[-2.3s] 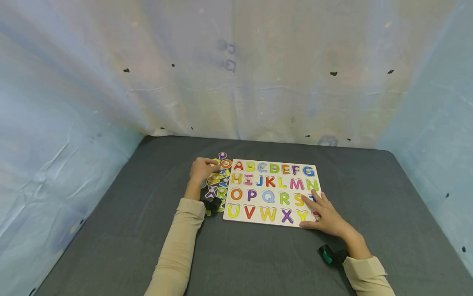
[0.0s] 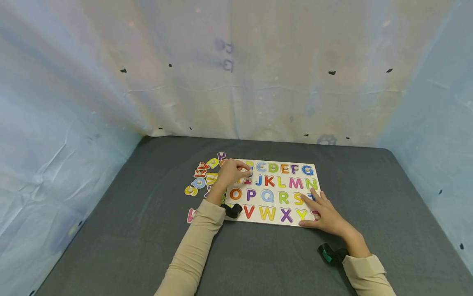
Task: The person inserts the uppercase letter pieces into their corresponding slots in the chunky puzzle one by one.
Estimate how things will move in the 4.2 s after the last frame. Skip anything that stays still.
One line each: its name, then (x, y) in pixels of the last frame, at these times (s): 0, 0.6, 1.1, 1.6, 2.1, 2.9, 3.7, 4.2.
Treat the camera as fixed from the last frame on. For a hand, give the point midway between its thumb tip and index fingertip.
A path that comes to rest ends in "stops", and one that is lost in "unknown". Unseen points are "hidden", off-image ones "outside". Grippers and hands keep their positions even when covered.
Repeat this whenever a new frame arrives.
blue letter J piece: (249, 174) (258, 178) stops
left hand: (248, 172) (258, 177) (257, 180) (255, 177) (227, 168) (197, 169) (195, 174) (199, 168)

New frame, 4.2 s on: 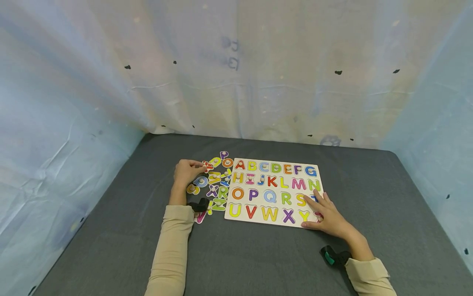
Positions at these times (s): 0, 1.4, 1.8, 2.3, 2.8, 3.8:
red letter K piece: (208, 167) (268, 179) (272, 179) stops
left hand: (201, 167) (261, 177) (268, 176) (268, 179) (268, 180) (227, 167)

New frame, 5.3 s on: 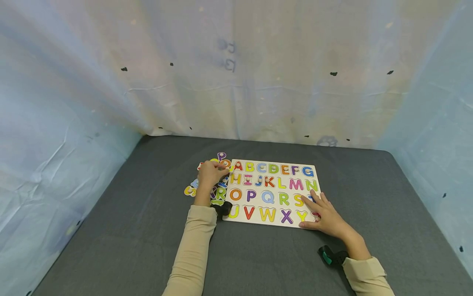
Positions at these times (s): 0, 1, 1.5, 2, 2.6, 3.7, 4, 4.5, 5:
yellow-green letter L piece: (228, 170) (258, 177) (279, 183) stops
left hand: (224, 170) (254, 175) (274, 180) (279, 183) (278, 182) (238, 192) (220, 194) (199, 203) (192, 218)

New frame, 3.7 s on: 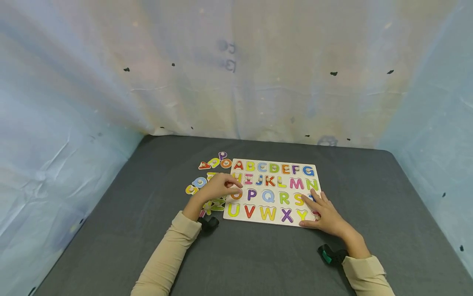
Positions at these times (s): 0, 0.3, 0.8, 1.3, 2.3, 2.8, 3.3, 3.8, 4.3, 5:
pink letter M piece: (202, 214) (202, 214) (202, 214) (196, 215) (189, 204) (195, 199) (214, 191) (241, 188) (268, 185) (290, 182)
left hand: (239, 191) (221, 193) (200, 202) (193, 216) (188, 205) (192, 199) (211, 193) (238, 188) (266, 186) (289, 182)

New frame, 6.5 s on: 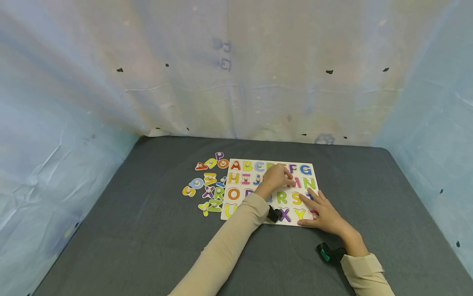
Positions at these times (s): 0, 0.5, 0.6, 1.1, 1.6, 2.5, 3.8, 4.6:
green letter N piece: (215, 206) (215, 206) (215, 206) (215, 206) (215, 206) (215, 206) (227, 195) (262, 184)
left hand: (291, 181) (285, 186) (282, 188) (253, 192) (228, 198) (214, 206) (224, 195) (259, 185)

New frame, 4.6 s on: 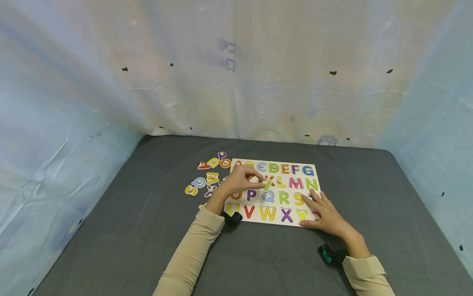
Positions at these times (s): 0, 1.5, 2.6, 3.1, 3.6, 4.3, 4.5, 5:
green letter N piece: (265, 184) (309, 183) stops
left hand: (261, 185) (307, 181) (310, 184) (309, 183) (307, 179) (283, 172) (271, 169) (243, 159)

